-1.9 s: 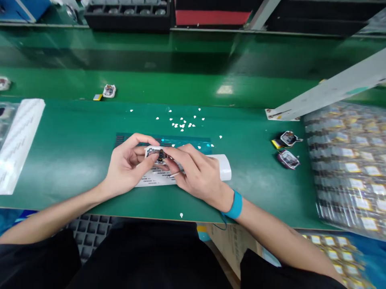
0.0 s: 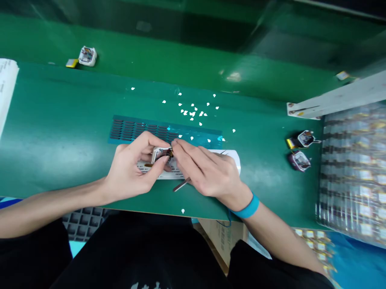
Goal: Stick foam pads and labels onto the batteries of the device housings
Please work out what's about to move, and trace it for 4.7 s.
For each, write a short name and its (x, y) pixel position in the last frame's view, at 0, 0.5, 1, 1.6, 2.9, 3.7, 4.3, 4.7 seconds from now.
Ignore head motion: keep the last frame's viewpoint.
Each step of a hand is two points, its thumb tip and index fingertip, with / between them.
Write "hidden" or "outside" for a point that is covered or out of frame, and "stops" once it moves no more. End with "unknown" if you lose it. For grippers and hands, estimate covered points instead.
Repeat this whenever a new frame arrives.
white device housing with battery: (162, 156) (160, 161) (165, 163) (170, 165) stops
metal tweezers: (182, 185) (196, 162) (205, 149) (216, 135) (207, 130) (212, 137) (207, 136) (207, 136)
small white label: hidden hidden hidden hidden (184, 155) (171, 163) stops
left hand: (168, 158)/(167, 153) (167, 160)/(164, 159) (172, 163)/(177, 163) (172, 166)/(178, 164) (172, 163)/(178, 158) (175, 175)/(188, 154) (175, 176)/(188, 155) (172, 171)/(188, 154)
right hand: (178, 157)/(172, 147) (169, 155)/(171, 157) unknown

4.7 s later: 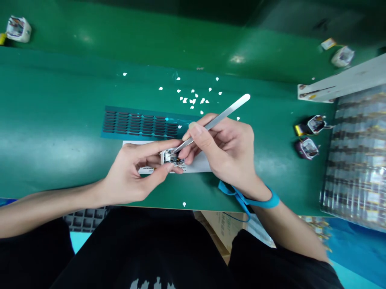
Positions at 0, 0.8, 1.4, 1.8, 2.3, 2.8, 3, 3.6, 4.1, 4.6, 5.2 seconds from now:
white device housing with battery: (171, 157) (167, 137) (166, 143) (153, 114) (150, 119) (152, 123) (154, 121) (148, 114) (122, 74) (102, 41) (102, 41)
white device housing with battery: (343, 56) (343, 56) (343, 56) (343, 56) (343, 56) (343, 56) (343, 56) (343, 56) (343, 56) (327, 51) (316, 47)
metal tweezers: (211, 124) (210, 118) (221, 124) (210, 132) (190, 176) (190, 178) (193, 176) (200, 180) (183, 188) (177, 178) (184, 190)
thin black foam strip: hidden hidden (181, 106) (180, 99) (155, 132) (154, 135) hidden hidden hidden hidden hidden
left hand: (171, 165)/(188, 146) (161, 138)/(167, 134) (163, 146)/(171, 148) (154, 118)/(158, 127) (153, 124)/(139, 126) (159, 126)/(141, 130) (164, 124)/(146, 125) (166, 120)/(146, 118) (157, 0)/(152, 1) (312, 61)/(319, 45) (274, 64)/(279, 53)
right hand: (186, 125)/(186, 144) (186, 124)/(185, 137) (197, 122)/(187, 117) (201, 141)/(192, 126) (177, 162)/(167, 154) (174, 162)/(165, 158) (177, 162)/(167, 155) (184, 165)/(175, 155) (173, 167)/(168, 157) (165, 163)/(171, 162) (168, 173)/(162, 165)

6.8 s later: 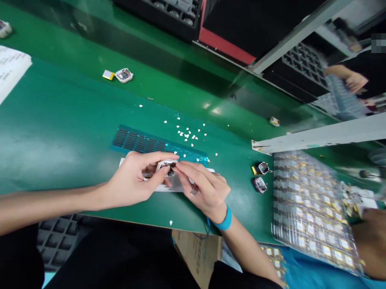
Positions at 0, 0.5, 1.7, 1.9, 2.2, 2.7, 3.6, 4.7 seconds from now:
white device housing with battery: (168, 168) (164, 170) (168, 165) (167, 163) (168, 165) (167, 160) (166, 165) (168, 168)
metal tweezers: (194, 189) (186, 195) (200, 170) (198, 168) (184, 181) (194, 165) (186, 169) (218, 159)
left hand: (170, 169)/(181, 162) (168, 168)/(178, 165) (173, 167)/(177, 161) (172, 165)/(174, 156) (172, 168)/(170, 157) (170, 162)/(167, 155) (167, 167)/(167, 164) (171, 170)/(170, 169)
right hand: (178, 169)/(174, 167) (177, 176)/(170, 171) (194, 156)/(185, 149) (191, 156)/(184, 145) (185, 167)/(175, 158) (178, 163)/(174, 163) (185, 172)/(173, 159) (204, 151)/(186, 163)

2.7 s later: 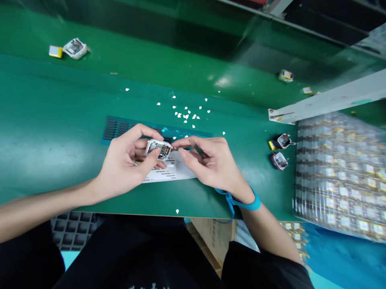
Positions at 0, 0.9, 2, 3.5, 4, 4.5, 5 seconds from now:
white device housing with battery: (159, 150) (159, 156) (162, 159) (162, 160) (169, 160) stops
metal tweezers: (194, 150) (185, 156) (221, 140) (202, 130) (215, 139) (210, 139) (207, 138)
small white label: hidden hidden hidden (176, 150) (167, 158) stops
left hand: (165, 152)/(161, 144) (163, 158)/(162, 154) (168, 159)/(168, 158) (165, 159)/(172, 159) (170, 170)/(180, 153) (171, 174)/(181, 153) (170, 173)/(179, 151)
right hand: (175, 151)/(172, 152) (184, 160)/(169, 147) (203, 133)/(183, 149) (193, 120)/(186, 139) (201, 134)/(187, 150) (197, 134)/(185, 150) (197, 132)/(185, 148)

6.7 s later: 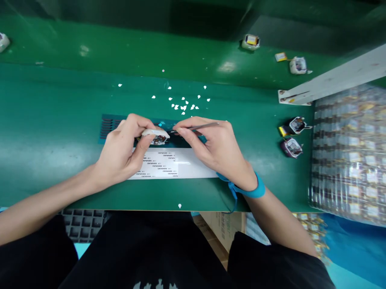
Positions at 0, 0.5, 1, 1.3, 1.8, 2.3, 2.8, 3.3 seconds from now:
white device housing with battery: (156, 136) (163, 150) (131, 119) (149, 118) (144, 122) (149, 129) (150, 127) (140, 109)
metal tweezers: (194, 128) (190, 145) (213, 140) (209, 162) (190, 174) (180, 180) (189, 179) (195, 173)
thin black foam strip: hidden hidden (170, 113) (164, 123) (150, 135) (148, 141) hidden hidden
left hand: (153, 135)/(156, 132) (158, 148)/(165, 147) (135, 119)/(129, 124) (140, 115)/(150, 122) (146, 125)/(135, 132) (153, 133)/(138, 139) (156, 132)/(139, 138) (145, 112)/(131, 104)
right hand: (177, 131)/(171, 139) (179, 139)/(165, 139) (188, 131)/(173, 124) (183, 144)/(172, 137) (172, 156)/(161, 150) (167, 162)/(157, 157) (172, 163)/(158, 152) (174, 151)/(165, 145)

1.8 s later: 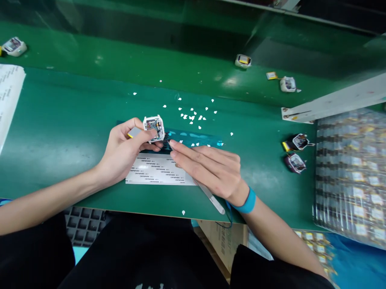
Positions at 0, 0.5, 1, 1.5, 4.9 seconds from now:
white device housing with battery: (154, 128) (158, 135) (159, 133) (150, 116) (81, 84)
metal tweezers: (198, 181) (187, 186) (197, 185) (203, 180) hidden
left hand: (158, 132)/(148, 137) (165, 140)/(150, 143) (168, 139)/(152, 143) (159, 120)/(145, 112) (101, 269)/(99, 268)
right hand: (181, 162)/(172, 156) (176, 167)/(166, 162) (181, 168)/(169, 157) (184, 158)/(176, 151) unknown

